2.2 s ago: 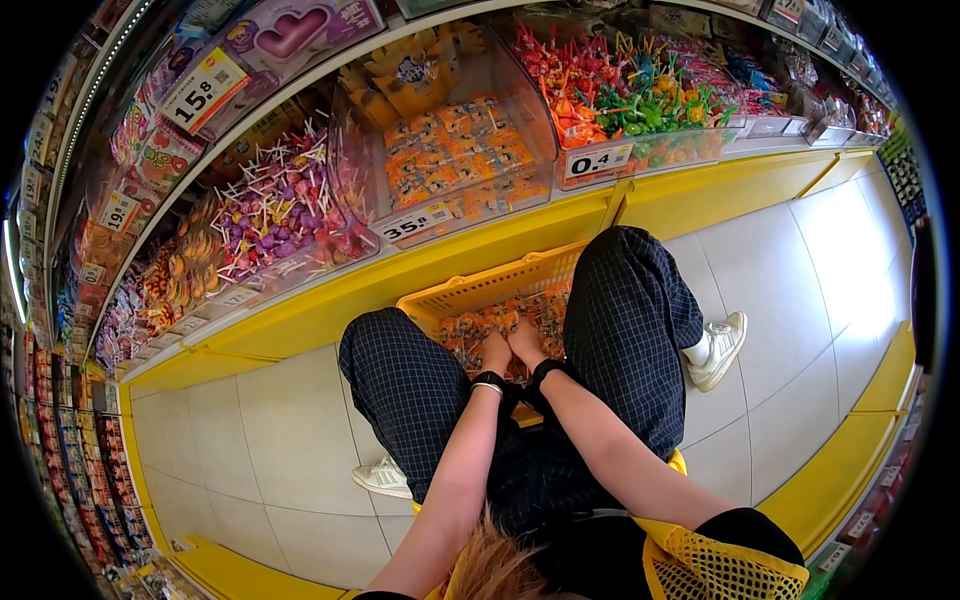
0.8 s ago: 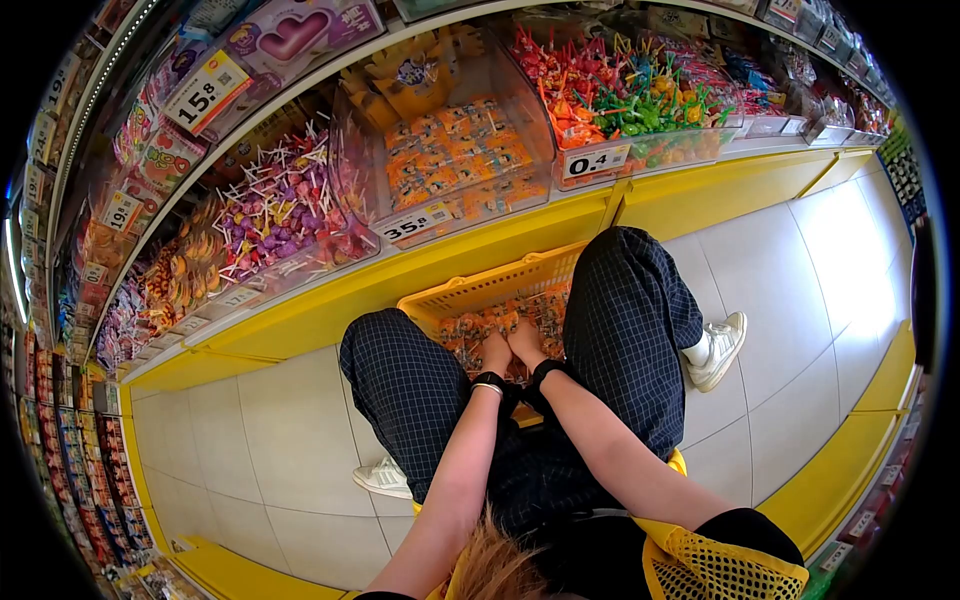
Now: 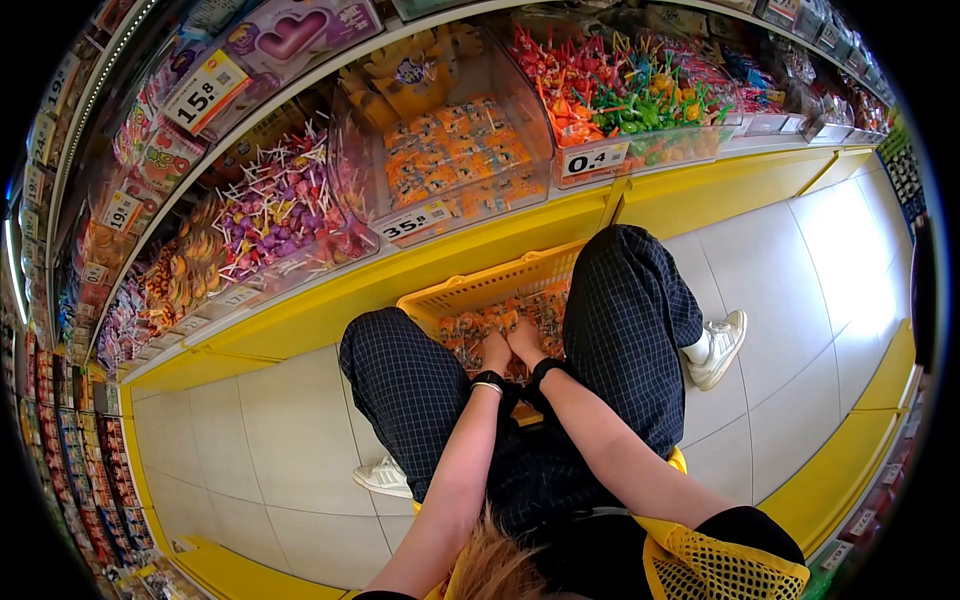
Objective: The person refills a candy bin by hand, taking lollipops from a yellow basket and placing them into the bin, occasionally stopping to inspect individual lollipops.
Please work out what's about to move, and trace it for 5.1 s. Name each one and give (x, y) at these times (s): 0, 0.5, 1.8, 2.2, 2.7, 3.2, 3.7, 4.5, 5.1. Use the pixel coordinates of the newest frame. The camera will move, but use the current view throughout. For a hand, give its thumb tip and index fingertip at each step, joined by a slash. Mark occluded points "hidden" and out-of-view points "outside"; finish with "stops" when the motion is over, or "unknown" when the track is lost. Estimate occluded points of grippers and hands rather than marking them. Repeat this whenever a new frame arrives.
orange-wrapped lollipop: (507, 322) (507, 323) (445, 136) (463, 117) hidden hidden hidden hidden hidden
left hand: (501, 333)/(496, 329) (500, 330)/(496, 327) (426, 123)/(427, 119) (447, 112)/(451, 111) (461, 99)/(466, 99) (478, 108)/(478, 111) (512, 86)/(514, 81) (504, 336)/(499, 328) (505, 345)/(506, 342)
right hand: (507, 325)/(519, 315) (505, 323)/(516, 317) (491, 332)/(490, 332) (478, 335)/(477, 335) (480, 333)/(478, 330) (477, 335)/(475, 321) (479, 340)/(479, 335) (522, 335)/(533, 313) (524, 344)/(521, 337)

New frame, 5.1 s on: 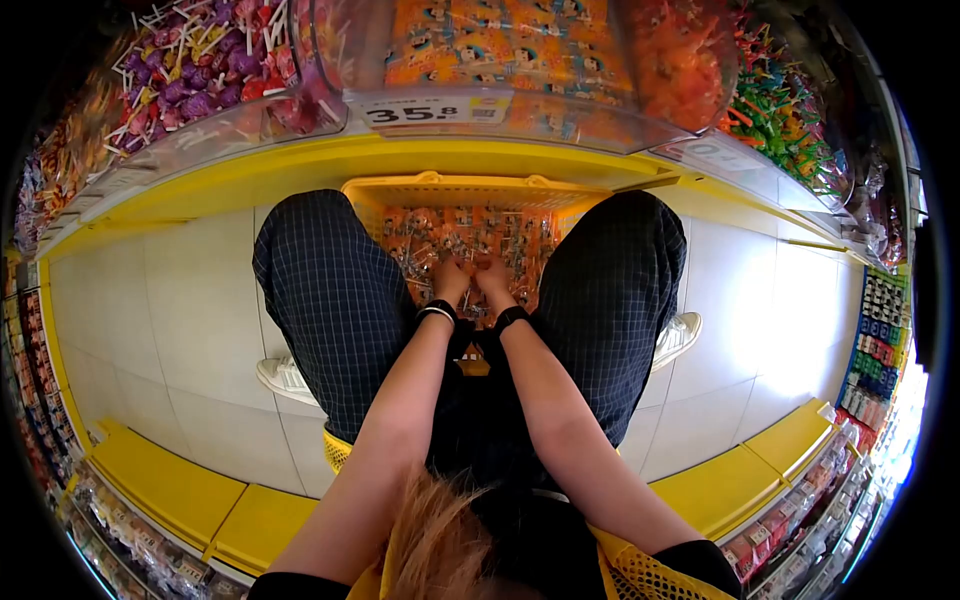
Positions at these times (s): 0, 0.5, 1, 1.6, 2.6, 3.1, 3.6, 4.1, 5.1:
orange-wrapped lollipop: hidden (473, 271) (481, 252) (496, 254) (500, 314) (486, 325) (481, 304) (478, 300) (643, 4)
left hand: (460, 262)/(462, 258) (471, 256)/(467, 257) (474, 233)/(470, 232) (483, 242)/(482, 240) (500, 298)/(499, 304) (488, 313)/(485, 316) (483, 307)/(476, 288) (475, 320)/(476, 286) outside
right hand: (480, 262)/(477, 252) (485, 255)/(482, 257) (488, 235)/(487, 243) (492, 240)/(493, 244) (524, 288)/(521, 307) (510, 306)/(512, 324) (503, 294)/(498, 304) (503, 294)/(499, 301) (789, 161)/(778, 150)

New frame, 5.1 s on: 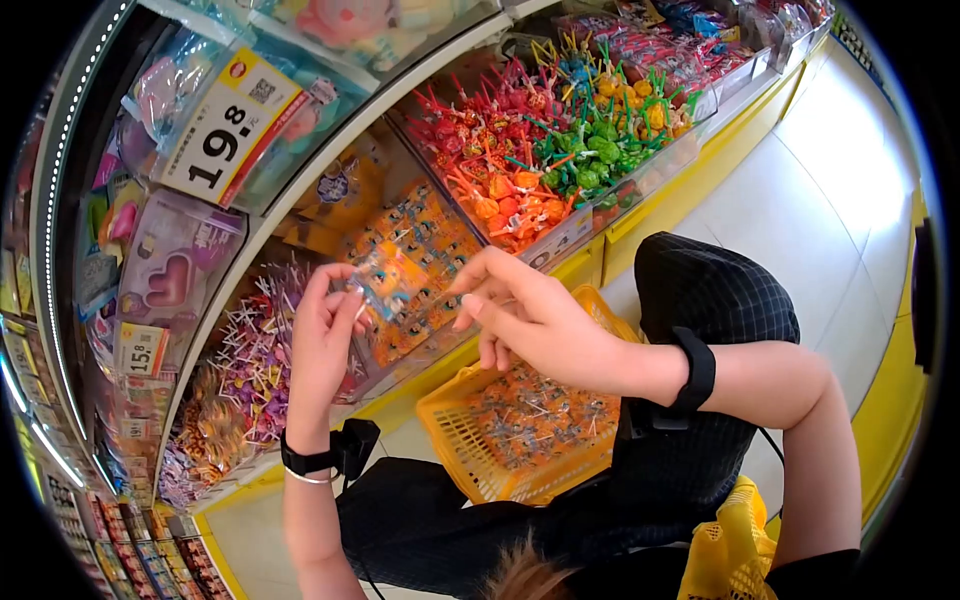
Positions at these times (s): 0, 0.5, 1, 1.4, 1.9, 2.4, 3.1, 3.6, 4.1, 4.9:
orange-wrapped lollipop: (387, 280) (367, 244) (381, 238) (387, 235) (388, 234) (392, 231) (391, 241) (403, 236) (406, 233) hidden
left hand: (362, 293)/(363, 274) (353, 242)/(352, 223) (363, 247)/(367, 227) (361, 238)/(366, 226) (368, 227)/(366, 223) (379, 229)/(374, 223) (392, 255)/(374, 238) (401, 251)/(385, 233) (404, 245)/(394, 233) (409, 271)/(410, 255)
right hand: (471, 302)/(469, 298) (490, 353)/(492, 353) (496, 380)/(497, 377) (487, 388)/(497, 388) (487, 395)/(497, 391) (488, 400)/(498, 392) (491, 404)/(494, 393) (488, 402)/(500, 398) (490, 401)/(495, 391) (481, 391)/(486, 390)

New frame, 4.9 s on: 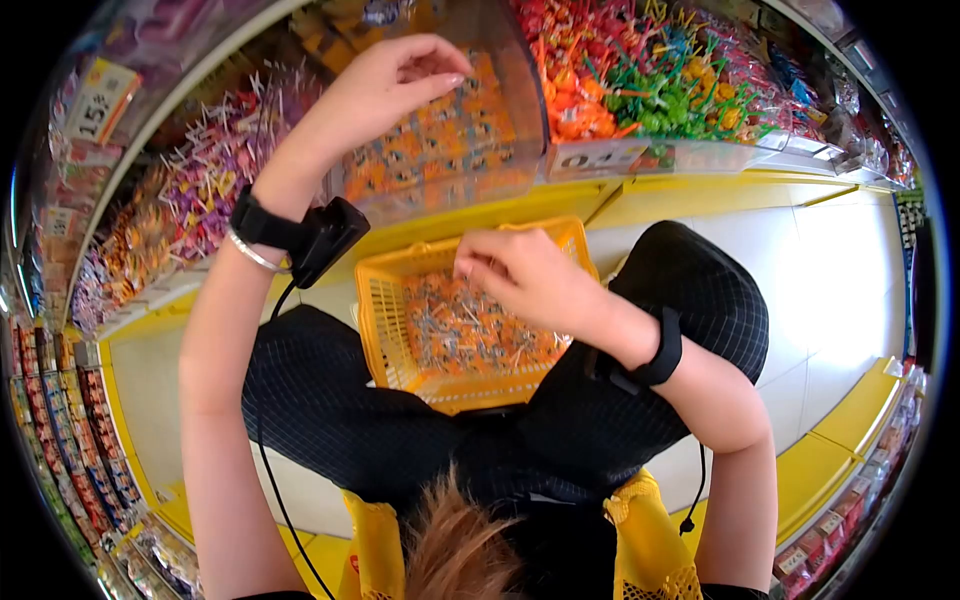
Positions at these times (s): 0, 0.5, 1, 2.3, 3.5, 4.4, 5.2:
orange-wrapped lollipop: hidden hidden hidden (395, 259) (366, 260) (380, 260) (382, 282)
left hand: (471, 81)/(475, 70) (468, 276)/(468, 274) (465, 280)/(456, 269) (387, 229)/(381, 233) (345, 227)/(345, 255) (365, 267)/(376, 249) (372, 286)/(372, 289)
right hand: (473, 251)/(475, 253) (484, 269)/(482, 271) (462, 275)/(464, 273) (418, 257)/(435, 293) (391, 271)/(401, 292) (415, 282)/(426, 300) (392, 301)/(395, 276)

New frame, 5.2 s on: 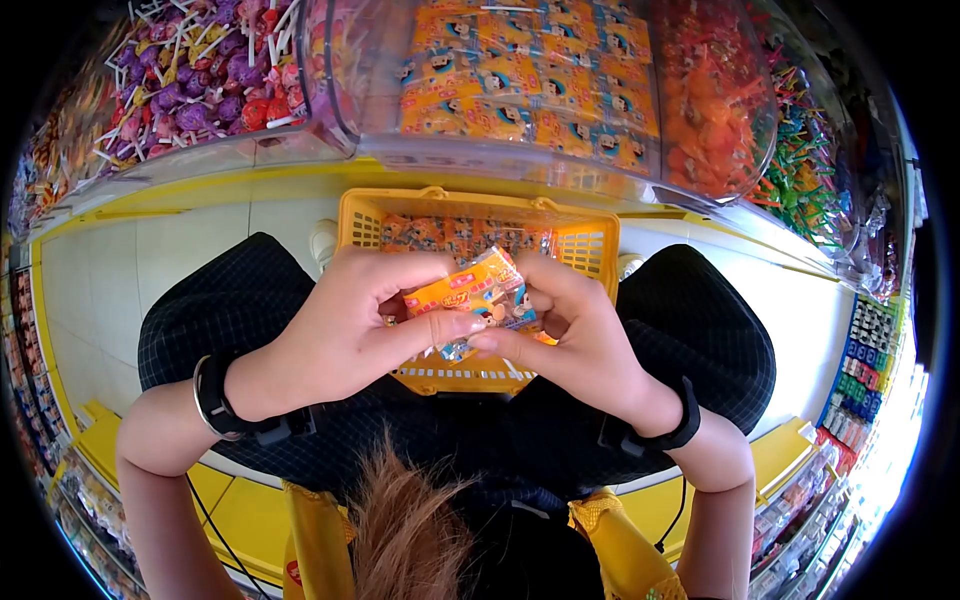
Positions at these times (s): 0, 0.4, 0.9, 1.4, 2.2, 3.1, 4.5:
orange-wrapped lollipop: (473, 301) (472, 297) (471, 286) (484, 280) (485, 260) (526, 288) outside
left hand: (467, 312)/(451, 306) (463, 314)/(456, 298) (483, 289)/(473, 279) (472, 254)/(479, 265) (487, 270)/(434, 267) (506, 316)/(515, 276) outside
right hand: (482, 333)/(487, 292) (485, 335)/(470, 279) (498, 316)/(470, 260) (514, 291)/(480, 247) (480, 297)/(484, 261) (541, 306)/(578, 306) (580, 360)/(592, 342)

